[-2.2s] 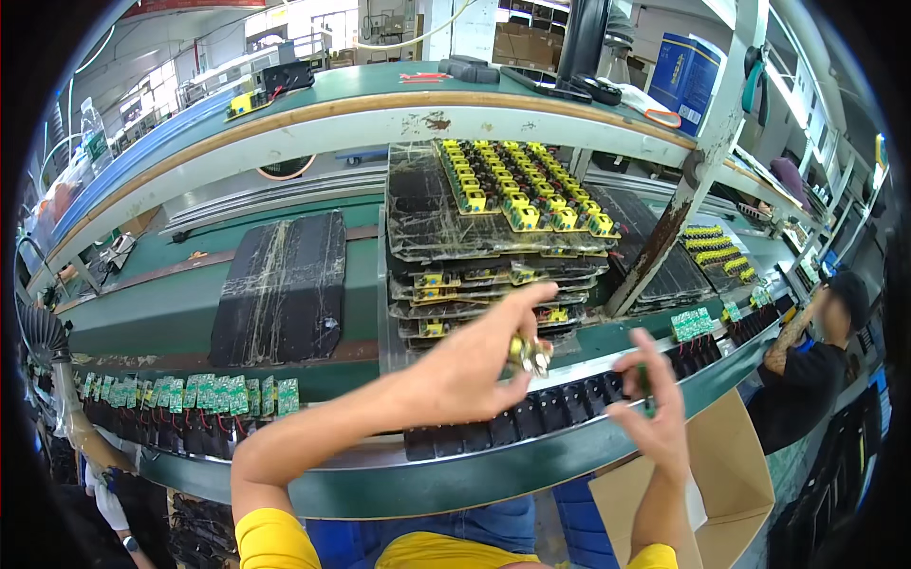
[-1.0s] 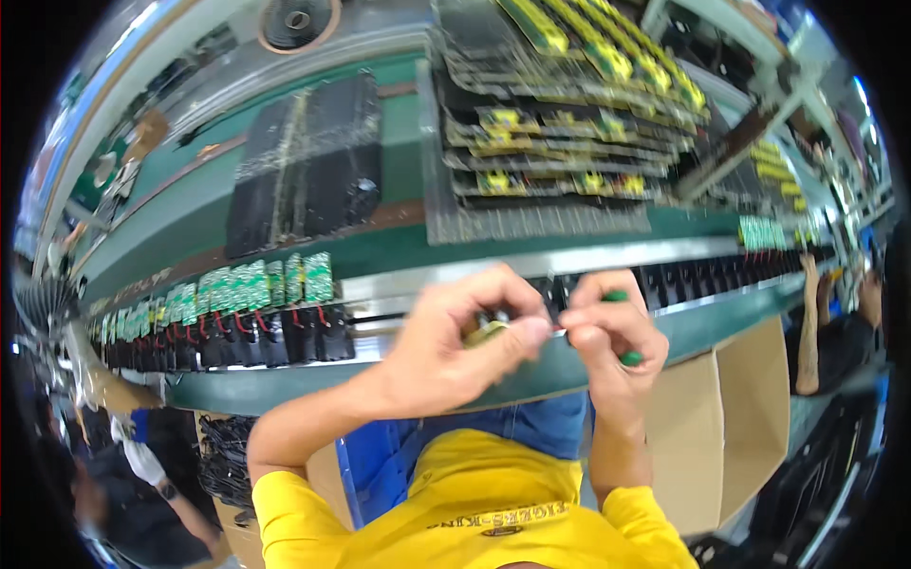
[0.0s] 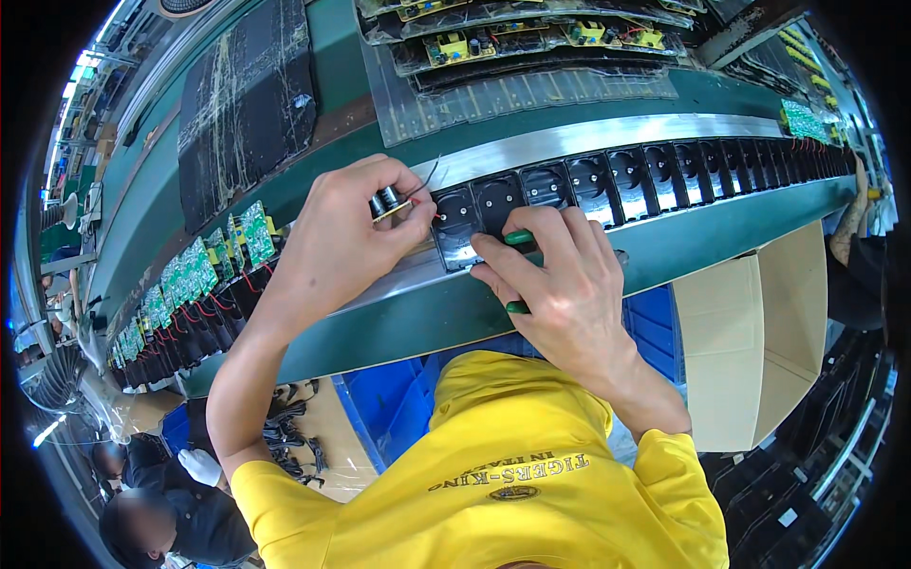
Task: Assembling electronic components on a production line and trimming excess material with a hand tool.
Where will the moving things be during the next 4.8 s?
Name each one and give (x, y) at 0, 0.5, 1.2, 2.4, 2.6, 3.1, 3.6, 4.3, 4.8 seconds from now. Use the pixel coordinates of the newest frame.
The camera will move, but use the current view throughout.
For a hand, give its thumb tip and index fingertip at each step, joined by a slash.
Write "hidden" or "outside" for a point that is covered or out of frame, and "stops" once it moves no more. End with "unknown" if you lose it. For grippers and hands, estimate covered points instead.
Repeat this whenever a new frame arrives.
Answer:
green-handled cutting pliers: (518, 270) (521, 269) (493, 164) (529, 266) (529, 267) (529, 266) (544, 313) (481, 162) (531, 204)
small circuit board with wires: (389, 205) (398, 205) (397, 227) (412, 228) (416, 224) (430, 222) hidden hidden hidden
left hand: (418, 215)/(412, 209) (423, 215)/(417, 210) (413, 226)/(428, 215) (432, 217)/(435, 212) (432, 213)/(435, 209) (439, 207)/(438, 209) (443, 213)/(440, 213) (452, 220)/(448, 216) (453, 214)/(446, 208)
right hand: (489, 262)/(486, 242) (491, 265)/(484, 238) (533, 81)/(466, 111) (501, 262)/(494, 245) (502, 260)/(495, 247) (501, 259)/(494, 248) (471, 276)/(467, 218) (501, 86)/(457, 113) (497, 170)/(457, 139)

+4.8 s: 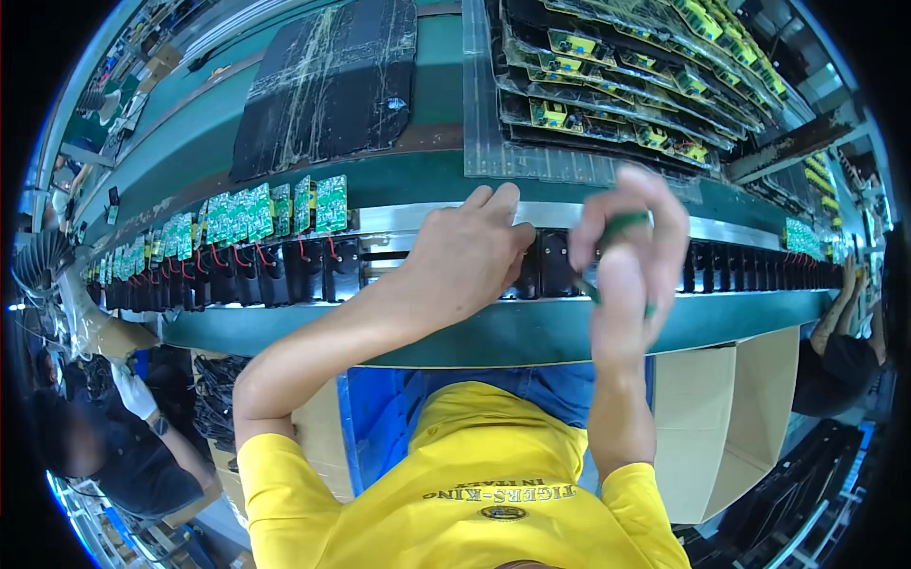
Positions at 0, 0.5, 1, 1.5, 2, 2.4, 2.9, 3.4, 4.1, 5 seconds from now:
green-handled cutting pliers: (616, 256) (540, 305) (650, 312) (650, 324) (701, 322) (696, 281) (697, 297) (709, 274) (624, 313) hidden
small circuit board with wires: hidden (539, 207) (366, 211) (371, 204) stops
small circuit board with wires: hidden hidden hidden outside (650, 59) (629, 229) (618, 284) (636, 266) (512, 225) (512, 227)
black plastic housing: (524, 267) (524, 270) (379, 267) stops
left hand: (511, 251)/(507, 244) (527, 217)/(559, 187) (358, 262)/(384, 235) outside (650, 83)/(683, 23) (610, 254)/(717, 124) (618, 288)/(690, 206) (663, 303)/(642, 289) (539, 243)/(534, 239) (520, 242)/(524, 231)
right hand: (600, 226)/(580, 195) (534, 301)/(537, 286) (610, 302)/(619, 283) (608, 319)/(616, 298) (651, 307)/(673, 272) (629, 264)/(656, 214) (632, 281)/(643, 265) (669, 288)/(670, 286) (584, 300)/(593, 275) unknown

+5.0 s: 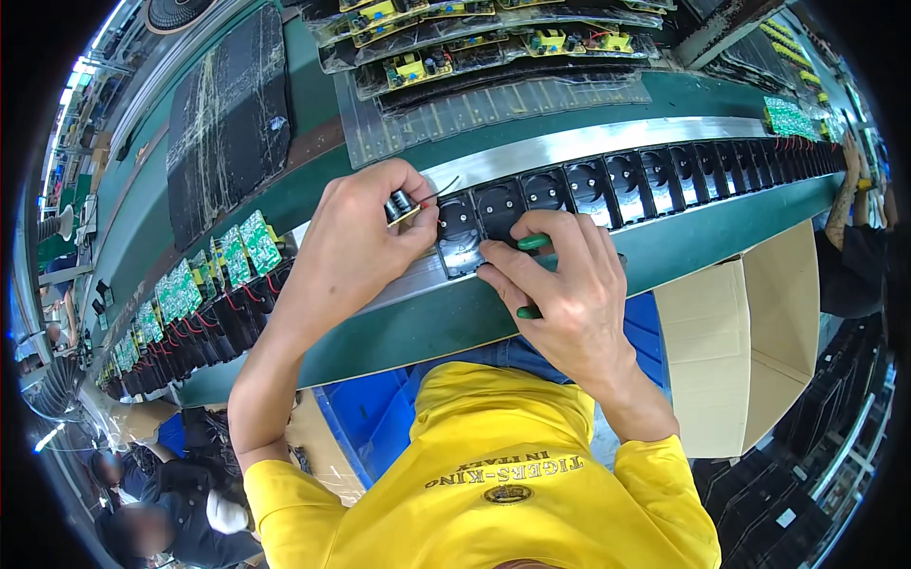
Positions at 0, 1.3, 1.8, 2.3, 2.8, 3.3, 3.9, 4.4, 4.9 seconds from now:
green-handled cutting pliers: hidden hidden (530, 274) (529, 274) (527, 274) (529, 272) (501, 170) (529, 220) (551, 261)
small circuit board with wires: (401, 209) (397, 210) (397, 213) (396, 216) (407, 221) (408, 222) (407, 240) (404, 231) (413, 229)
left hand: (416, 221)/(417, 208) (414, 223)/(411, 206) (414, 225)/(414, 209) (413, 223)/(410, 209) (428, 226)/(422, 213) (431, 219)/(433, 209) (418, 232)/(430, 225) stops

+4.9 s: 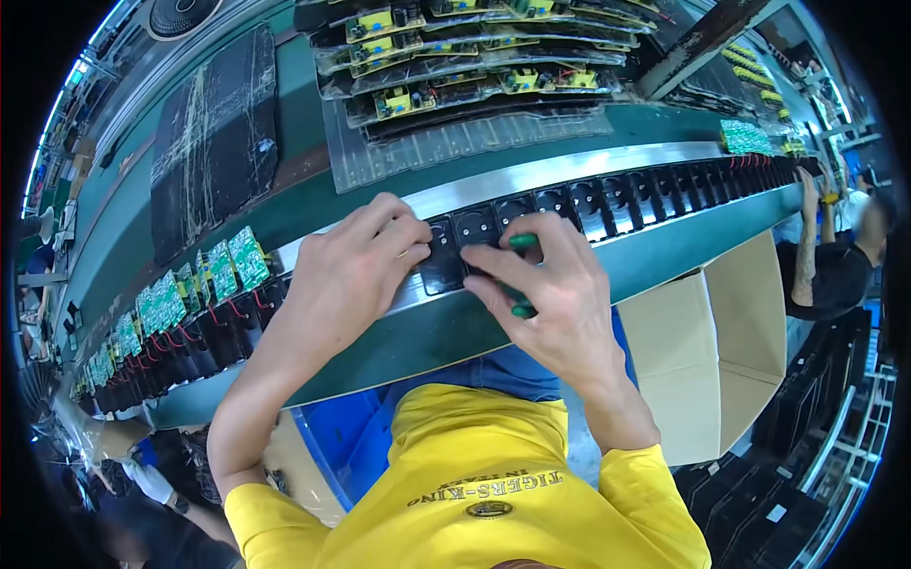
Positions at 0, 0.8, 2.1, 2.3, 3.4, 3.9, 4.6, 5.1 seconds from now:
green-handled cutting pliers: (522, 275) (503, 285) (504, 284) (506, 284) hidden (512, 262) (697, 209) (749, 198)
small circuit board with wires: (393, 248) (406, 246) hidden hidden hidden hidden (313, 207) (257, 242)
black plastic housing: (440, 256) (440, 256) (440, 256) (440, 256) (440, 256) (438, 274) (334, 268) (284, 298)
left hand: (408, 251)/(411, 247) (420, 236)/(419, 236) (421, 231)/(422, 228) (424, 232)/(427, 227) (449, 236)/(441, 231) (450, 239)/(439, 227) (366, 287)/(359, 262) (305, 314)/(299, 298)
right hand: (483, 275)/(476, 249) (472, 283)/(470, 271) (473, 282)/(471, 270) (476, 284)/(470, 257) (495, 120)/(495, 166) (489, 280)/(473, 257) (663, 214)/(671, 199) (736, 179)/(738, 180)

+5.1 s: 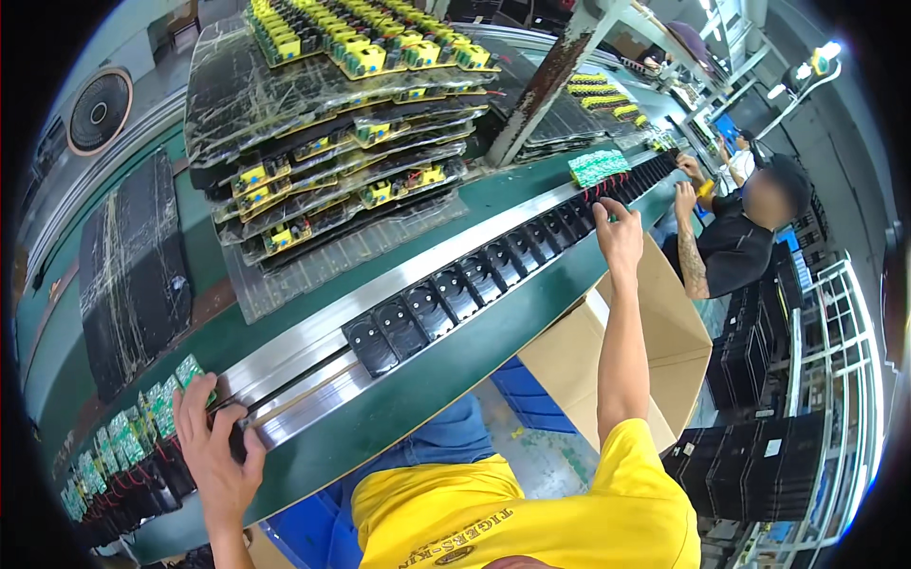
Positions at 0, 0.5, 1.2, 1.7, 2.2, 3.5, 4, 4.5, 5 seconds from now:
green-handled cutting pliers: (613, 218) (607, 229) (592, 252) (426, 314) (414, 328) (359, 404) stops
small circuit board with wires: (191, 377) (170, 398) stops
small circuit board with wires: (282, 47) (282, 47) (300, 55) (329, 328) (299, 415) (247, 383) (250, 382) stops
black plastic housing: (228, 424) (204, 442) stops
left hand: (248, 436)/(238, 422) (213, 414)/(193, 376) (303, 72)/(289, 59) (347, 344)/(354, 248) (340, 401)/(324, 391) (270, 385)/(266, 381) (273, 385)/(268, 379) stops
right hand: (596, 207)/(599, 207) (592, 202)/(595, 206) (563, 244)/(564, 229) (355, 338)/(344, 295) (345, 379)/(341, 363) (337, 404)/(330, 395) (335, 405)/(330, 396) unknown

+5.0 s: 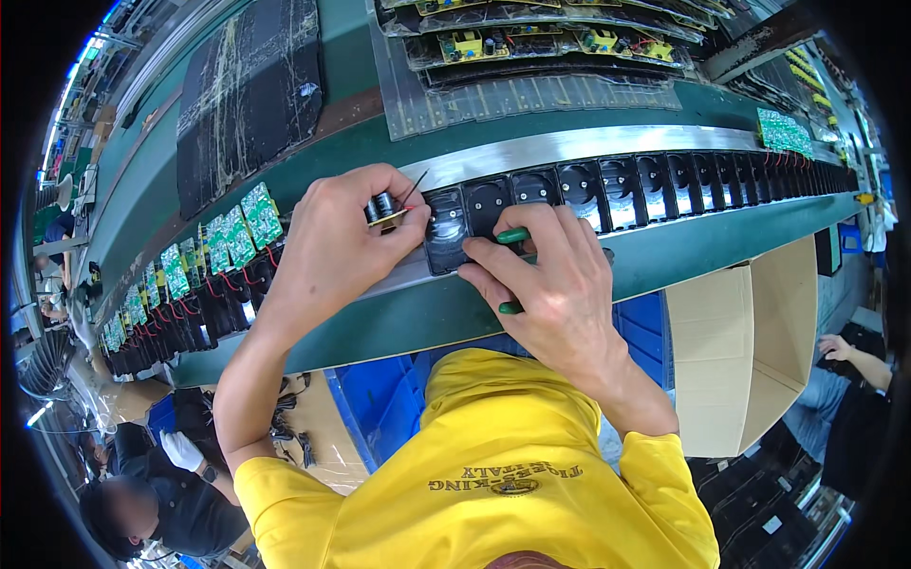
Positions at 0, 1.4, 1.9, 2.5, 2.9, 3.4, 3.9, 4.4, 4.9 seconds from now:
green-handled cutting pliers: (512, 267) (442, 207) (536, 265) (515, 269) (516, 268) (508, 174) (467, 163) (462, 189) (489, 266)
small circuit board with wires: (384, 211) (392, 231) (402, 226) (405, 225) (418, 227) hidden hidden hidden (441, 149)
left hand: (413, 221)/(408, 216) (407, 220)/(414, 214) (417, 218)/(416, 216) (429, 214)/(427, 213) (436, 213)/(434, 212) (435, 219)/(432, 215) (440, 219)/(437, 216) (449, 218)/(447, 207) (433, 186)/(449, 150)
right hand: (478, 263)/(478, 248) (456, 112)/(424, 134) (492, 263)/(480, 229) (489, 267)/(485, 252) (490, 266)/(482, 246) (511, 110)/(450, 120) (488, 85)/(439, 107) (482, 107)/(453, 129) (484, 267)/(478, 261)

